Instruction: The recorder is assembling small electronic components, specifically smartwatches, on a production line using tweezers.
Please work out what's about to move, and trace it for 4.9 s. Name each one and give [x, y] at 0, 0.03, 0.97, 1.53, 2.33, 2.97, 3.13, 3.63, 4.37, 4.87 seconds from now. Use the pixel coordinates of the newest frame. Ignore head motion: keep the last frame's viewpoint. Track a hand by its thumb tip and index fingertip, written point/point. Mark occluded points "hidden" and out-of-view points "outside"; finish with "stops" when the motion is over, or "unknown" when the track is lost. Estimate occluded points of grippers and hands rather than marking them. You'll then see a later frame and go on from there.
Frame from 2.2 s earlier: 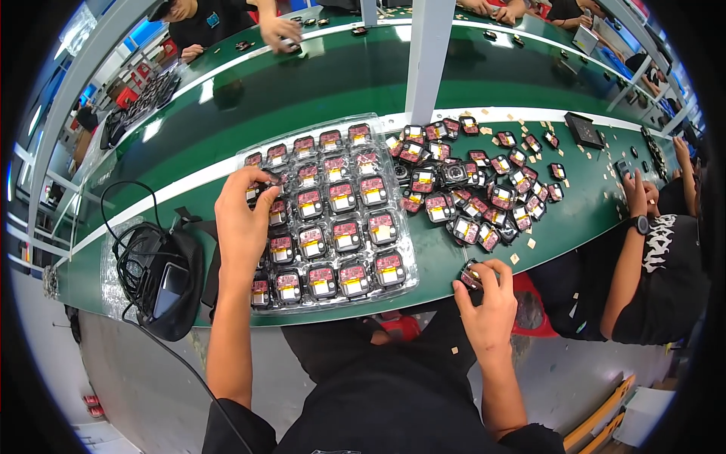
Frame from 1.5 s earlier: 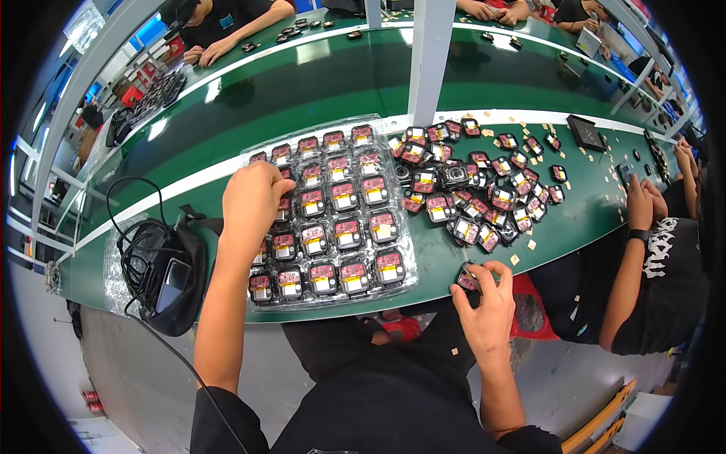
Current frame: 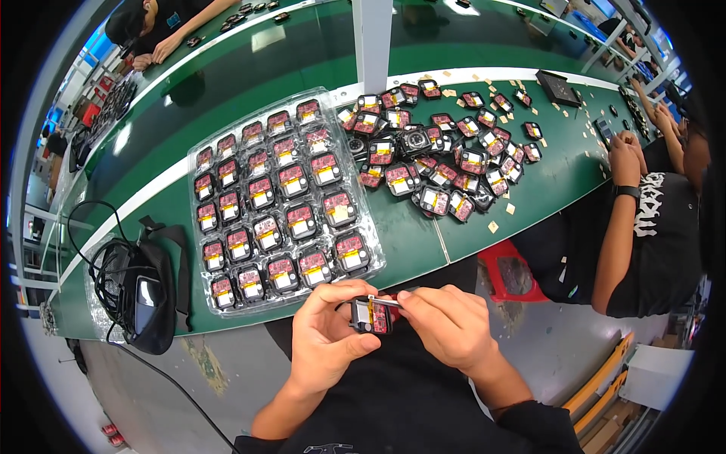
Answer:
black smartwatch body with red circuit board: [371, 316] [371, 316] [361, 316] [242, 168] [256, 160] stops
black smartwatch body with red circuit board: [433, 201] [433, 201] [433, 201] [430, 212] [420, 300] [389, 308] [387, 309] [372, 307] [382, 303] [384, 303]
metal tweezers: [391, 302] [391, 303] [397, 291] [436, 217] [449, 316] [405, 297] stops
left hand: [375, 343]/[356, 288] [375, 344]/[356, 289] [373, 346]/[344, 293] [261, 173]/[244, 163] [415, 338]/[406, 267] [392, 343]/[378, 274] [395, 340]/[382, 279] [376, 332]/[364, 275] [385, 327]/[375, 273] [386, 326]/[376, 274]
right hand: [406, 309]/[405, 293] [406, 310]/[406, 295] [409, 292]/[407, 276] [428, 230]/[436, 219] [405, 329]/[433, 293] [409, 304]/[416, 288] [410, 303]/[416, 291] [409, 302]/[413, 289] [407, 297]/[413, 289] [402, 298]/[406, 290]

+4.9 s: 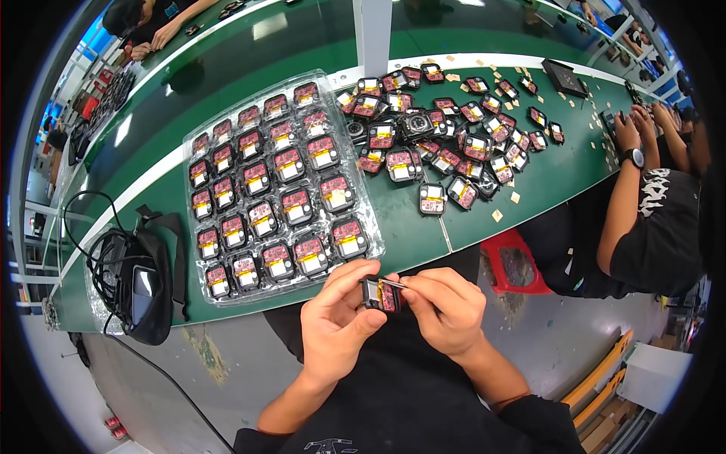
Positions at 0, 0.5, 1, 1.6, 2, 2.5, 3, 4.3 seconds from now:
black smartwatch body with red circuit board: [381, 294] [379, 294] [379, 296] [378, 293] [381, 294] [377, 294] [315, 271] hidden
black smartwatch body with red circuit board: [432, 199] [432, 199] [432, 199] [432, 199] [432, 199] [432, 199] [432, 199] [421, 238]
metal tweezers: [399, 285] [396, 283] [397, 286] [396, 285] [400, 285] [394, 287] [440, 224] [441, 261]
left hand: [383, 318]/[374, 263] [384, 313]/[370, 265] [386, 317]/[373, 267] [386, 314]/[372, 265] [392, 316]/[377, 264] [383, 313]/[370, 265] [337, 297]/[301, 243] [297, 161]/[275, 131]
right hand: [401, 288]/[405, 280] [403, 288]/[406, 279] [406, 290]/[406, 282] [401, 288]/[406, 280] [406, 290]/[412, 279] [401, 291]/[404, 282] [422, 232]/[436, 207] [418, 254]/[432, 236]

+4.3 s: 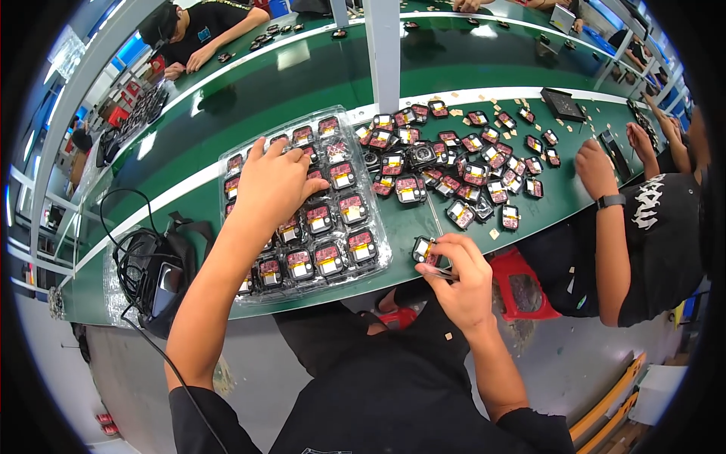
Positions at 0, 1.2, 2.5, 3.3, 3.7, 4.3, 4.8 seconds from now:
black smartwatch body with red circuit board: [424, 251] [390, 284] [396, 288] [398, 289] [365, 277] [340, 155] [337, 152]
black smartwatch body with red circuit board: [509, 217] [509, 217] [509, 217] [509, 217] [509, 217] [503, 232] [498, 241]
metal tweezers: [442, 272] [421, 293] [413, 288] [413, 288] [500, 245] [505, 242] [510, 267]
left hand: [321, 183]/[303, 157] [385, 313]/[383, 259] [400, 313]/[391, 266] [403, 309]/[392, 264] [370, 309]/[356, 252] [357, 173]/[338, 152] [374, 191]/[357, 154]
right hand: [422, 266]/[434, 250] [400, 316]/[425, 278] [417, 292]/[421, 284] [417, 293]/[424, 282] [488, 244]/[495, 234] [496, 235]/[503, 230] [485, 254]/[510, 241]

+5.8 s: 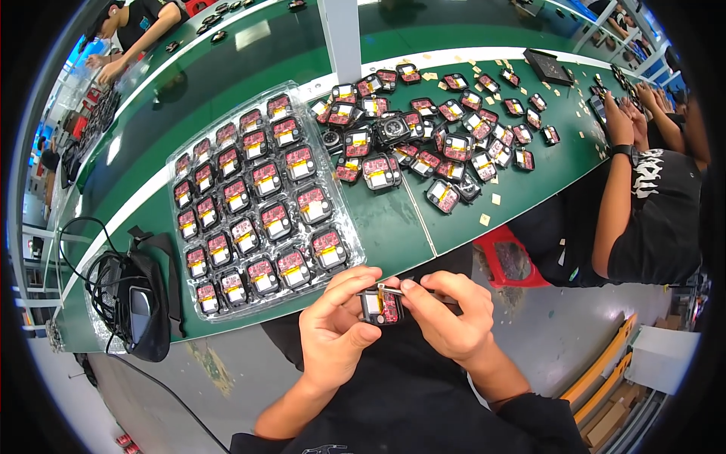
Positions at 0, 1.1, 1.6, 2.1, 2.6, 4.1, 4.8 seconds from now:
black smartwatch body with red circuit board: [381, 306] [378, 307] [350, 320] [174, 174] [182, 161] [175, 168] [175, 168]
black smartwatch body with red circuit board: [442, 195] [442, 195] [442, 195] [437, 226] [418, 240] [354, 318] [356, 317]
metal tweezers: [397, 292] [397, 295] [405, 275] [445, 235] [433, 258] [379, 304] [379, 301]
left hand: [375, 336]/[369, 272] [374, 328]/[370, 277] [357, 354]/[337, 295] [179, 175]/[169, 179] [189, 174]/[182, 166] [348, 346]/[343, 286] [354, 342]/[346, 288]
right hand: [407, 294]/[407, 285] [400, 300]/[406, 286] [414, 273]/[411, 259] [427, 239]/[446, 227] [413, 255]/[430, 240] [393, 306]/[389, 293] [388, 306]/[389, 294]

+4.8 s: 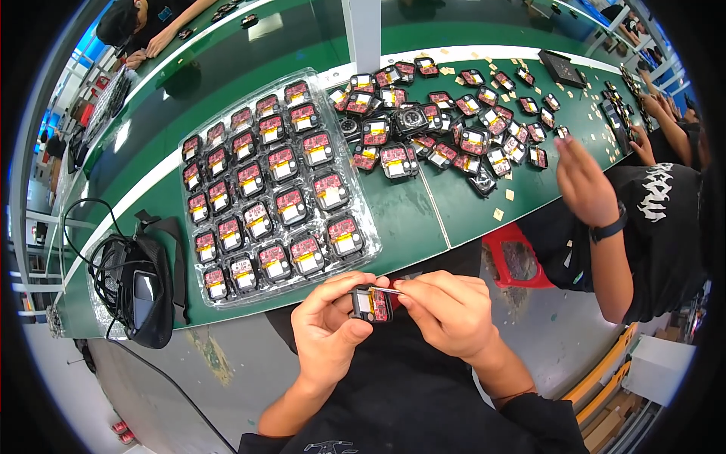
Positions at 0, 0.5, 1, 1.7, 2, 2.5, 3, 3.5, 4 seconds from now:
black smartwatch body with red circuit board: [372, 304] [373, 298] [371, 299] [366, 320] [273, 275] [213, 136] stops
black smartwatch body with red circuit board: [398, 161] [398, 161] [398, 161] [398, 161] [398, 161] [406, 184] [412, 189] [388, 308] [371, 334]
metal tweezers: [392, 291] [391, 289] [389, 290] [399, 288] [399, 197] [408, 199] [424, 188] [415, 341] [395, 359]
left hand: [367, 331]/[360, 276] [365, 324]/[356, 272] [363, 319]/[354, 271] [367, 352]/[351, 288] [283, 303]/[250, 251] [219, 143]/[210, 144] [230, 152]/[214, 147] [350, 329]/[387, 264] [360, 331]/[382, 309]
right hand: [401, 297]/[403, 284] [399, 296]/[401, 282] [397, 295]/[398, 278] [407, 284]/[400, 269] [391, 205]/[402, 173] [406, 205]/[409, 188] [424, 214]/[419, 197] [401, 309]/[394, 310] [395, 324]/[385, 323]

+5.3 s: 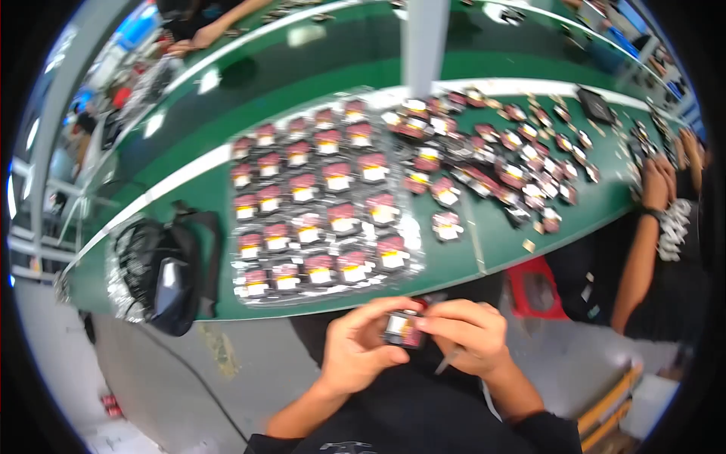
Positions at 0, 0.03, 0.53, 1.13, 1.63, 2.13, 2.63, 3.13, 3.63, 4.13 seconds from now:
black smartwatch body with red circuit board: [403, 329] [404, 329] [385, 333] [374, 334] [380, 336] [378, 330] [387, 334] [388, 328] [391, 323] [372, 319]
metal tweezers: [447, 361] [449, 359] [415, 305] [413, 310] [423, 315] [406, 316] [411, 319] [410, 314] [414, 311] hidden
left hand: [411, 363]/[408, 300] [413, 362]/[409, 300] [398, 355]/[395, 295] [396, 354]/[384, 301] [402, 356]/[387, 300] [398, 361]/[380, 299] [407, 365]/[387, 304] [403, 354]/[387, 294] [411, 351]/[395, 292] [387, 355]/[366, 291]
right hand: [431, 329]/[420, 320] [430, 327]/[419, 319] [424, 347]/[421, 305] [423, 317]/[423, 309] [425, 319]/[426, 310] [418, 321]/[417, 310] [422, 324]/[421, 314] [425, 321]/[421, 310] [428, 320]/[425, 307] [451, 270]/[455, 256]

